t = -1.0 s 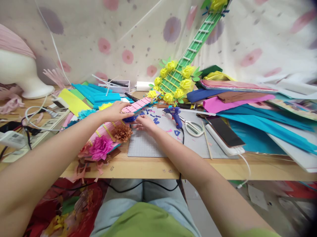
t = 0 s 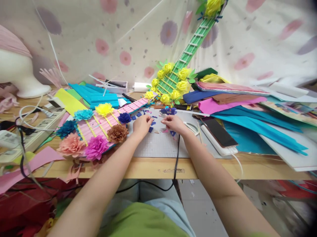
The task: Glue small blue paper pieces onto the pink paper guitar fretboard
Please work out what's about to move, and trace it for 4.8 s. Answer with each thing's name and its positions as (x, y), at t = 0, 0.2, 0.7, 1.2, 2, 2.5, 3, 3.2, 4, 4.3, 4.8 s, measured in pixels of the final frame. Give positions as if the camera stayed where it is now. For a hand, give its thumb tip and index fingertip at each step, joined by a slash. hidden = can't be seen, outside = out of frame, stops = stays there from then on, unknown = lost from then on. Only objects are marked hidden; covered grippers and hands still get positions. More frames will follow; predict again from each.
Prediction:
blue hot glue gun: (170, 111) (170, 111) (171, 114) (173, 114) (171, 114) (167, 118) (166, 118) (166, 118) (175, 112) (172, 114) (172, 114)
small blue paper piece: hidden hidden (150, 119) (145, 117) (144, 116) (147, 117) stops
left hand: (153, 119)/(152, 122) (151, 120)/(150, 120) (152, 120)/(150, 120) (147, 119)/(146, 117) (145, 117)/(144, 114) (147, 119)/(143, 114) (148, 119)/(144, 114) (148, 119)/(144, 115) (147, 118)/(145, 115) (147, 117)/(147, 116) (149, 114)/(146, 113)
right hand: (160, 122)/(163, 124) (166, 126)/(172, 130) (165, 117)/(169, 116) (167, 117)/(169, 117) (165, 117)/(166, 119) (161, 120)/(164, 126) (161, 120)/(165, 125) (161, 120)/(164, 125) (169, 114)/(171, 115) (166, 116)/(171, 114) (182, 121)/(184, 118)

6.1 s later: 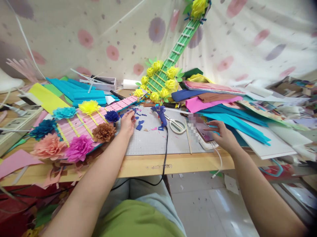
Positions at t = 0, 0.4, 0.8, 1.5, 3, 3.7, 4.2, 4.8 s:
right hand: (214, 134)/(209, 124) (205, 129)/(200, 117) (211, 132)/(205, 122) (215, 133)/(210, 124) (141, 115)/(141, 112) (135, 110)/(138, 113) stops

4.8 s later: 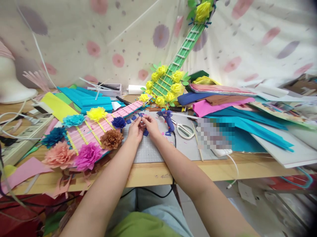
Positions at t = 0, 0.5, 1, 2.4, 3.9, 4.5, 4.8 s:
small blue paper piece: (142, 117) (142, 118) (144, 117) (142, 123) (125, 125) stops
left hand: (141, 118)/(140, 118) (143, 118)/(137, 117) (143, 117)/(139, 114) (124, 124)/(131, 120) (121, 123)/(124, 115) stops
right hand: (141, 118)/(143, 119) (141, 119)/(144, 120) (146, 117)/(148, 118) (141, 123)/(146, 118) (126, 124)/(130, 121) (122, 128)/(128, 120) (121, 127)/(127, 120)

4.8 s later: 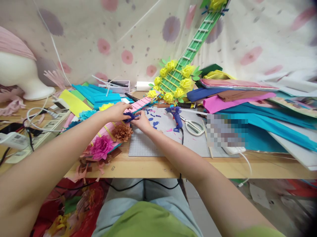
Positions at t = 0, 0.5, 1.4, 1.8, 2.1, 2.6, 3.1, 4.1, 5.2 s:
left hand: (130, 117)/(132, 110) (141, 101)/(142, 97) (155, 124)/(153, 123) (153, 122)/(152, 122) (150, 122)/(151, 120) (152, 125)/(152, 120) (151, 124)/(151, 124) (160, 123)/(159, 124) (152, 120)/(150, 121)
right hand: (130, 122)/(136, 115) (151, 111)/(156, 107) (170, 119)/(175, 114) (173, 114)/(175, 114) (172, 115)/(172, 115) (169, 117)/(170, 121) (169, 117)/(170, 122) (161, 123)/(164, 119) (167, 121)/(172, 128)

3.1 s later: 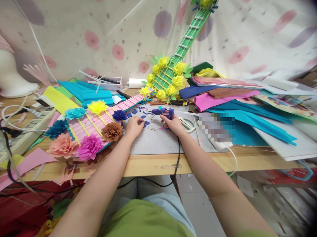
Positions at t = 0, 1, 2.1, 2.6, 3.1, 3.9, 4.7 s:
small blue paper piece: (146, 122) (150, 124) (145, 123) (145, 123) (146, 123) (143, 118) (140, 115)
left hand: (143, 122)/(144, 122) (152, 121)/(151, 122) (144, 118)/(142, 119) (144, 119)/(142, 120) (145, 119)/(143, 120) (144, 116)/(141, 117) (140, 116)/(139, 115)
right hand: (160, 115)/(162, 120) (152, 121)/(156, 117) (159, 118)/(164, 126) (159, 118)/(164, 126) unknown

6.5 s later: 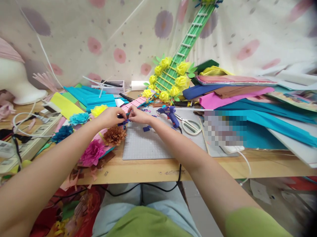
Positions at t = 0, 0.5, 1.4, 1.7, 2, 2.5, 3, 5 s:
blue hot glue gun: (170, 115) (170, 115) (170, 115) (170, 115) (170, 115) (170, 115) (169, 112) (163, 119)
small blue paper piece: hidden hidden hidden hidden (146, 129) (147, 128) (148, 126) (145, 121)
left hand: (124, 120)/(126, 120) (123, 120)/(124, 121) (123, 120)/(124, 120) (123, 119)/(124, 120) (124, 114)/(126, 113) (155, 119)/(154, 121) (151, 127)/(150, 125) (145, 122)/(141, 120)
right hand: (130, 120)/(129, 113) (127, 120)/(125, 113) (125, 123)/(126, 114) (124, 123)/(125, 114) (132, 115)/(135, 108) (165, 124)/(167, 125) (168, 118)/(173, 116) (161, 122)/(165, 127)

